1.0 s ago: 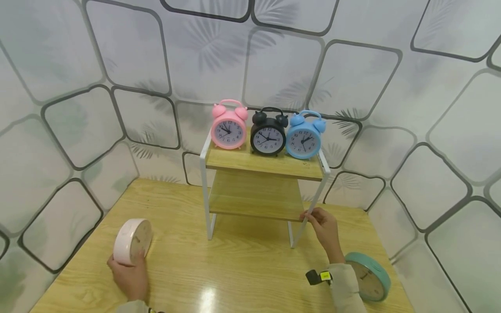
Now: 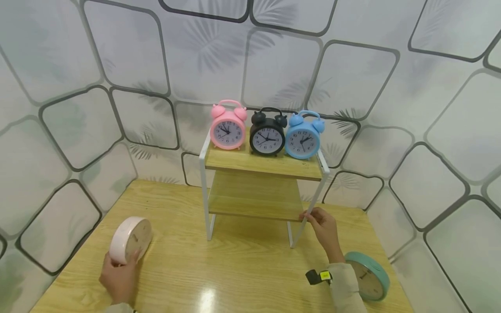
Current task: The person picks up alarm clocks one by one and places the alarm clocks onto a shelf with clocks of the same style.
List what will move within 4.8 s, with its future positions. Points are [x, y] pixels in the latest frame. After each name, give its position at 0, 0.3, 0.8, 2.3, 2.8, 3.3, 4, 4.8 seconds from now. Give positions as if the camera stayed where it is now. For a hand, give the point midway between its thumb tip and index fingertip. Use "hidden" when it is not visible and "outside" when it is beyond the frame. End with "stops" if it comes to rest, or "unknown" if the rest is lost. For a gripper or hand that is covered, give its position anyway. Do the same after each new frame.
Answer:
pale pink round clock: [131, 241] [130, 231] [141, 207] [205, 175] [222, 178] [231, 180] stops
left hand: [131, 249] [129, 240] [139, 215] [199, 177] [217, 175] [225, 177] stops

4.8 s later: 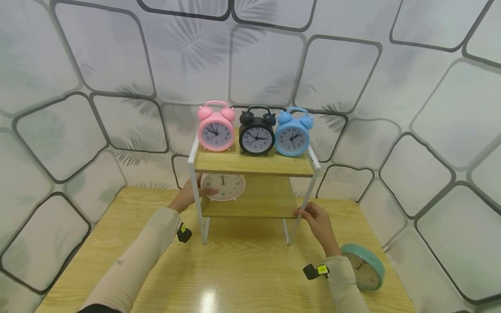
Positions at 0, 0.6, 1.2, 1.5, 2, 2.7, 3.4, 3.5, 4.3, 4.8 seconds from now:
left hand: [218, 181] [218, 180] [192, 180] [196, 193] [202, 200] stops
right hand: [298, 210] [298, 211] [298, 211] [298, 211] [298, 211] [317, 212] [353, 232] [356, 234] [363, 245] [362, 254]

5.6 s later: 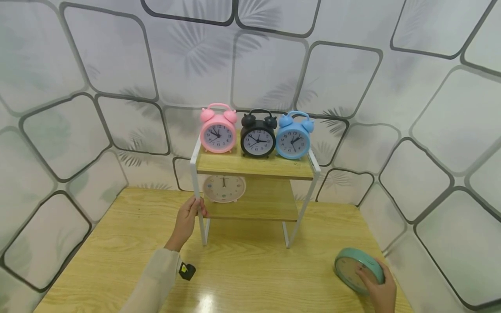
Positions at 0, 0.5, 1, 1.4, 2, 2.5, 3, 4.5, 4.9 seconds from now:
teal round clock: [359, 270] [359, 270] [359, 270] [359, 270] [355, 266] [350, 241] [339, 211] [284, 188] [277, 189]
right hand: [364, 264] [367, 268] [365, 274] [365, 275] [360, 268] [353, 242] [343, 211] [290, 182] [283, 182]

